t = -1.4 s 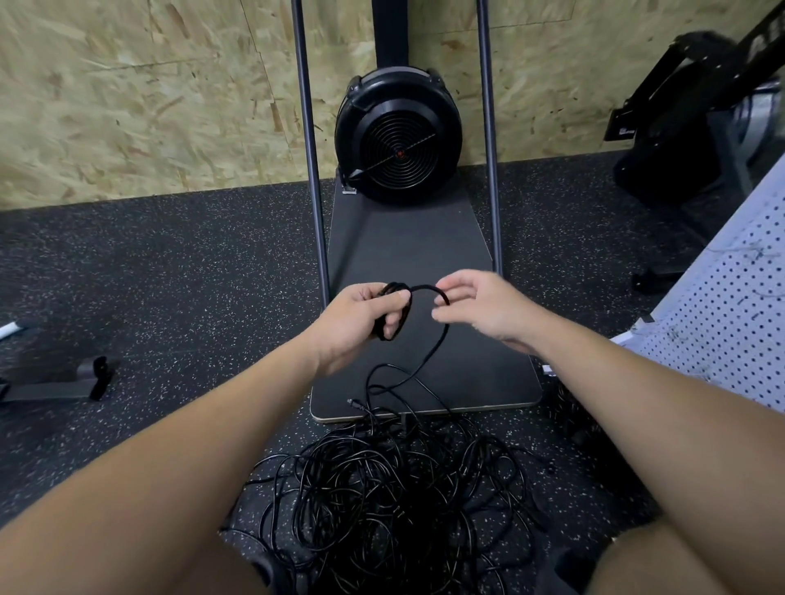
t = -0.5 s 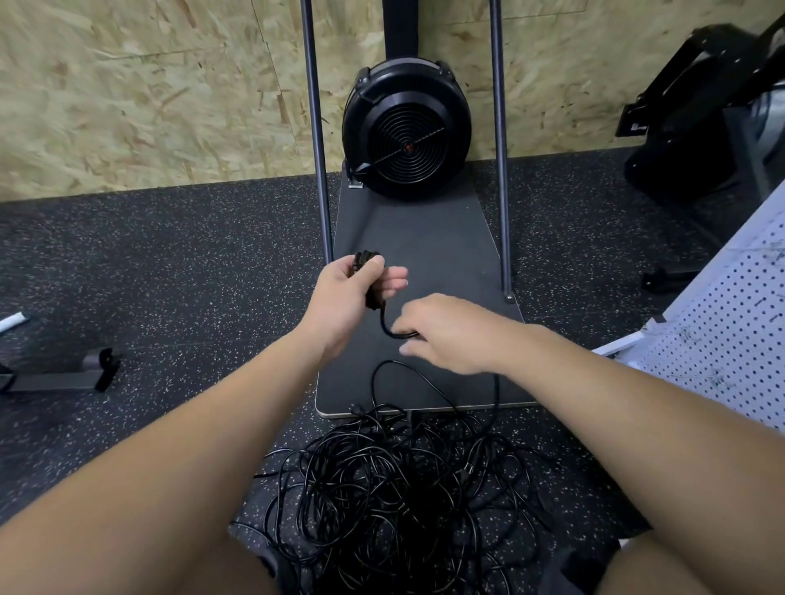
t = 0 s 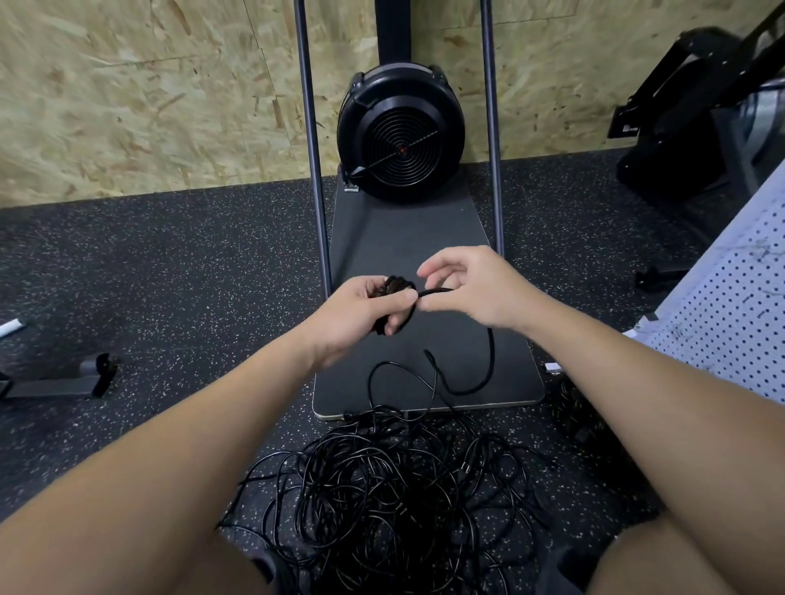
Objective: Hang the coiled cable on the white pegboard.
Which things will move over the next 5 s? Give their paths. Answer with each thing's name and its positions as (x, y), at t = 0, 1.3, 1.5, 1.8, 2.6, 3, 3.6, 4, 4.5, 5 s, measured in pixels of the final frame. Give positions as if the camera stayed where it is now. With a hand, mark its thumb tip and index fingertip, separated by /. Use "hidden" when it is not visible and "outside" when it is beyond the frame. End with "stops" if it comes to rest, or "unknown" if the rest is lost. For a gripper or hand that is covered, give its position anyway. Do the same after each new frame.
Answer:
black power cable: (396, 304) (385, 290) (383, 284) (384, 279) (387, 294) (393, 305) (377, 274) (367, 279) (393, 317) (377, 288)
left hand: (416, 293)/(401, 315) (394, 258)/(380, 285) (394, 260)/(398, 270) (405, 269)/(412, 275) (404, 286)/(389, 304) (419, 292)/(395, 313) (382, 260)/(382, 268) (386, 274)/(386, 286) (419, 283)/(399, 318) (379, 257)/(368, 275)
right hand: (418, 310)/(423, 284) (417, 315)/(436, 326) (427, 319)/(434, 329) (410, 321)/(419, 330) (410, 315)/(413, 331) (426, 274)/(441, 281) (446, 296)/(447, 312) (395, 336)/(411, 341) (408, 307)/(417, 272) (463, 355)/(467, 330)

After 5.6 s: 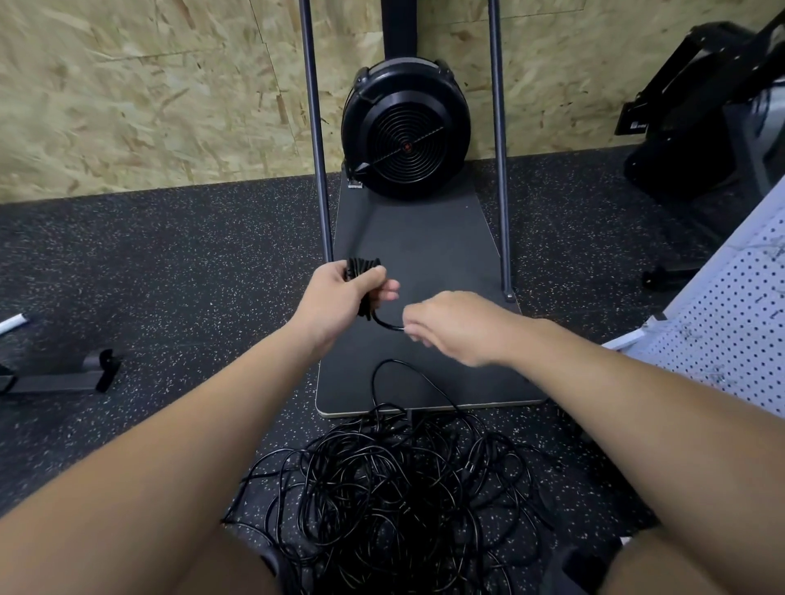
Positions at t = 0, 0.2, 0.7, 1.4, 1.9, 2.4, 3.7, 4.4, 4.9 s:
black power cable: (364, 286) (382, 301) (400, 299) (423, 294) (408, 297) (431, 323) (428, 302) (413, 307) (426, 309)
left hand: (382, 275)/(383, 280) (401, 279)/(402, 300) (409, 287)/(391, 296) (419, 304)/(420, 300) (405, 283)/(398, 298) (442, 298)/(427, 313) (429, 270)/(422, 266) (421, 305)/(404, 300) (430, 310)/(412, 283)
right hand: (411, 325)/(421, 340) (407, 294)/(418, 310) (437, 285)/(436, 272) (419, 268)/(437, 292) (447, 257)/(446, 285) (456, 264)/(456, 278) (411, 321)/(412, 312) (459, 262)/(443, 272) (457, 248)/(441, 259)

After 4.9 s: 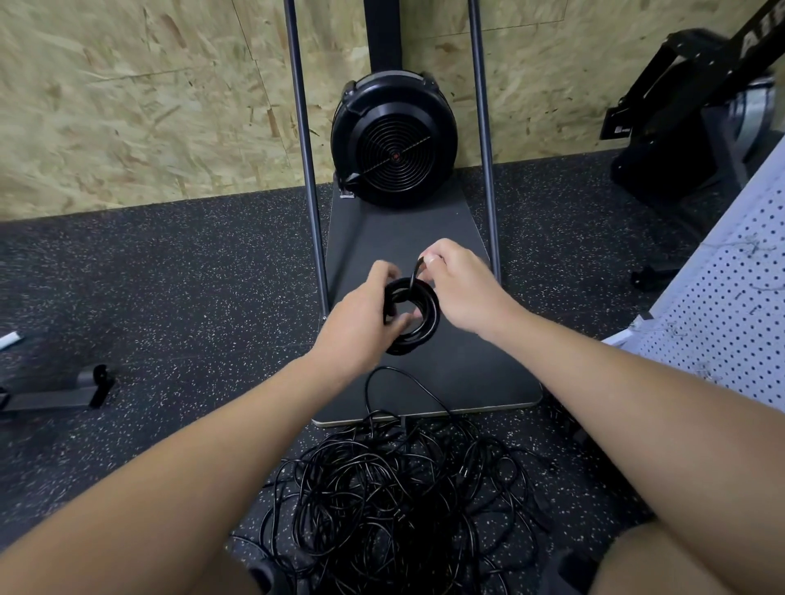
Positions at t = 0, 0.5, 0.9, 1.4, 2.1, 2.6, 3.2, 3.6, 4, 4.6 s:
black power cable: (410, 314) (406, 322) (408, 311) (414, 318) (406, 315) (401, 303) (404, 307) (413, 296) (410, 296) (486, 302)
left hand: (414, 315)/(396, 289) (406, 303)/(379, 307) (402, 290)/(390, 289) (411, 299)/(415, 262) (399, 304)/(414, 279) (395, 288)/(394, 287) (401, 289)/(374, 291) (409, 280)/(399, 272) (400, 269)/(395, 260) (473, 297)/(480, 283)
right hand: (438, 254)/(423, 265) (435, 258)/(429, 272) (431, 279)/(424, 291) (420, 292)/(409, 279) (421, 297)/(403, 307) (418, 292)/(414, 297) (407, 290)/(397, 289) (420, 260)/(406, 275) (423, 254)/(413, 287) (522, 294)/(512, 298)

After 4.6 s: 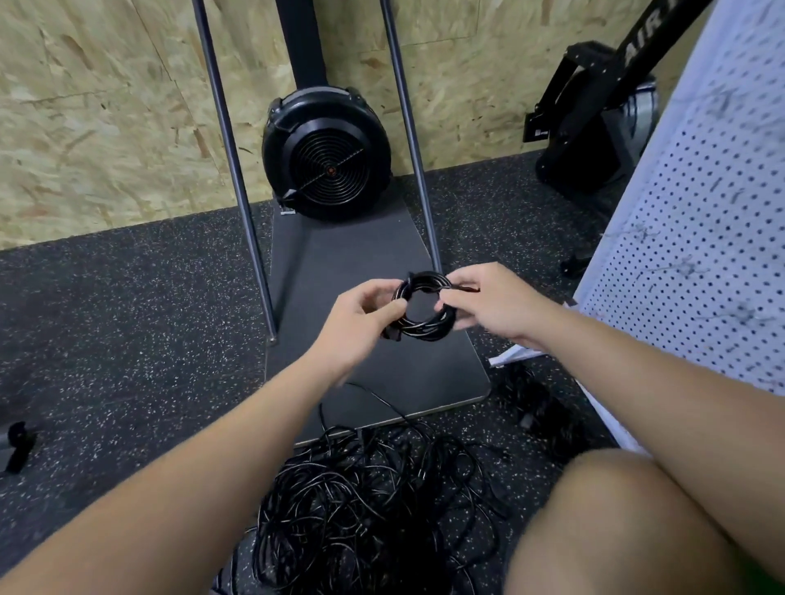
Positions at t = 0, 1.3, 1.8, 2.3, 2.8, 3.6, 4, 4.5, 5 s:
black power cable: (424, 307) (518, 386) (518, 386) (518, 386) (518, 386) hidden hidden hidden hidden
black power cable: hidden hidden hidden hidden (353, 492) (286, 306) (313, 309) (292, 333) (300, 325)
left hand: (402, 305)/(407, 291) (513, 415)/(516, 413) (363, 411)/(368, 412) (331, 493)/(338, 473) (323, 488)/(329, 456) (318, 365)/(321, 347) (349, 403)/(338, 397) (298, 283)/(295, 306) (272, 257)/(306, 278)
right hand: (447, 297)/(438, 302) (546, 405)/(545, 402) (374, 421)/(384, 422) (364, 505)/(367, 484) (352, 504)/(355, 505) (331, 259)/(311, 261) (336, 218)/(318, 216) (316, 364)/(317, 351) (303, 353)/(302, 362)

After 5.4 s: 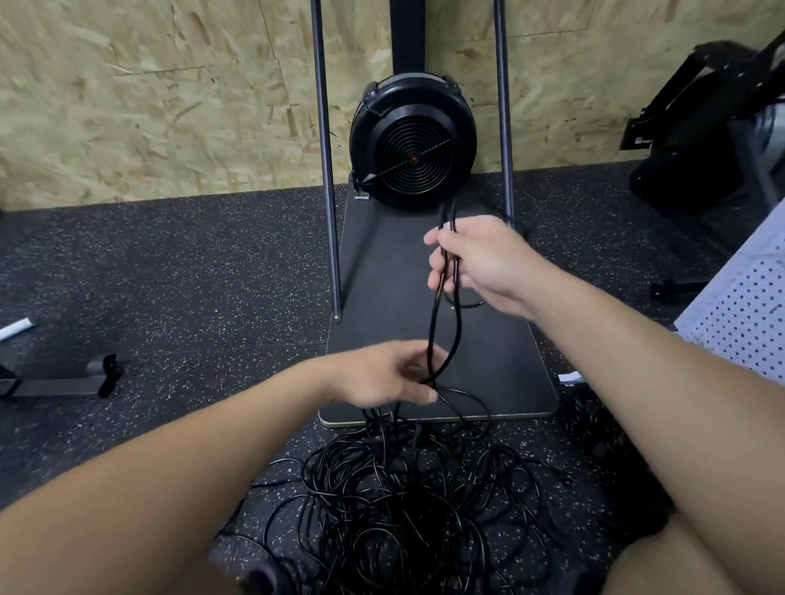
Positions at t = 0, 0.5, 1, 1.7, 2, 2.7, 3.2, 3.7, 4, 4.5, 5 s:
black power cable: (445, 313) (412, 307) (381, 302) (405, 294) (427, 300) (385, 313) (402, 322) (424, 330) (434, 325) (390, 308) (396, 322)
left hand: (431, 398)/(442, 368) (415, 326)/(411, 330) (390, 259)/(388, 268) (408, 334)/(418, 322) (433, 337)/(431, 350) (380, 261)/(386, 262) (384, 254)/(405, 296) (435, 339)/(443, 326) (436, 332)/(421, 347) (390, 257)/(393, 273) (361, 292)/(372, 276)
right hand: (446, 239)/(431, 248) (453, 235)/(435, 259) (382, 360)/(384, 343) (420, 239)/(417, 259) (455, 211)/(449, 228) (374, 364)/(369, 363) (404, 273)/(402, 283) (449, 254)/(443, 257) (447, 245)/(433, 274) (410, 389)/(397, 363) (413, 285)/(415, 302)

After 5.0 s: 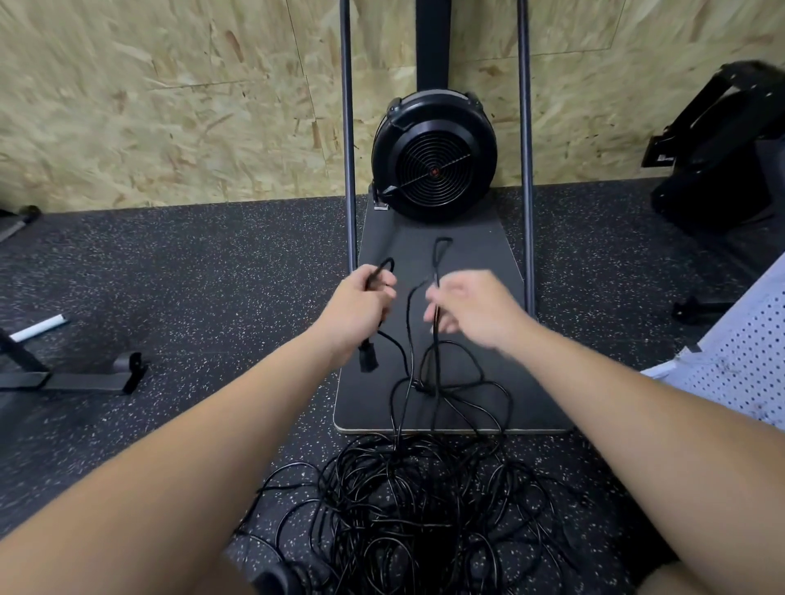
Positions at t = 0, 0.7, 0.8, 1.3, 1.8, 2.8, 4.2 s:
black power cable: (417, 331) (432, 323) (428, 320) (426, 331) (442, 327) (412, 337) (407, 318)
left hand: (384, 301)/(395, 286) (428, 295)/(425, 303) (417, 284)/(413, 295) (407, 315)/(407, 298) (448, 345)/(433, 352) (401, 316)/(411, 301) (396, 254)/(406, 263)
right hand: (435, 296)/(436, 312) (475, 303)/(461, 304) (465, 338)/(444, 333) (441, 284)/(435, 297) (454, 245)/(439, 256) (423, 286)/(420, 310) (405, 340)/(409, 356)

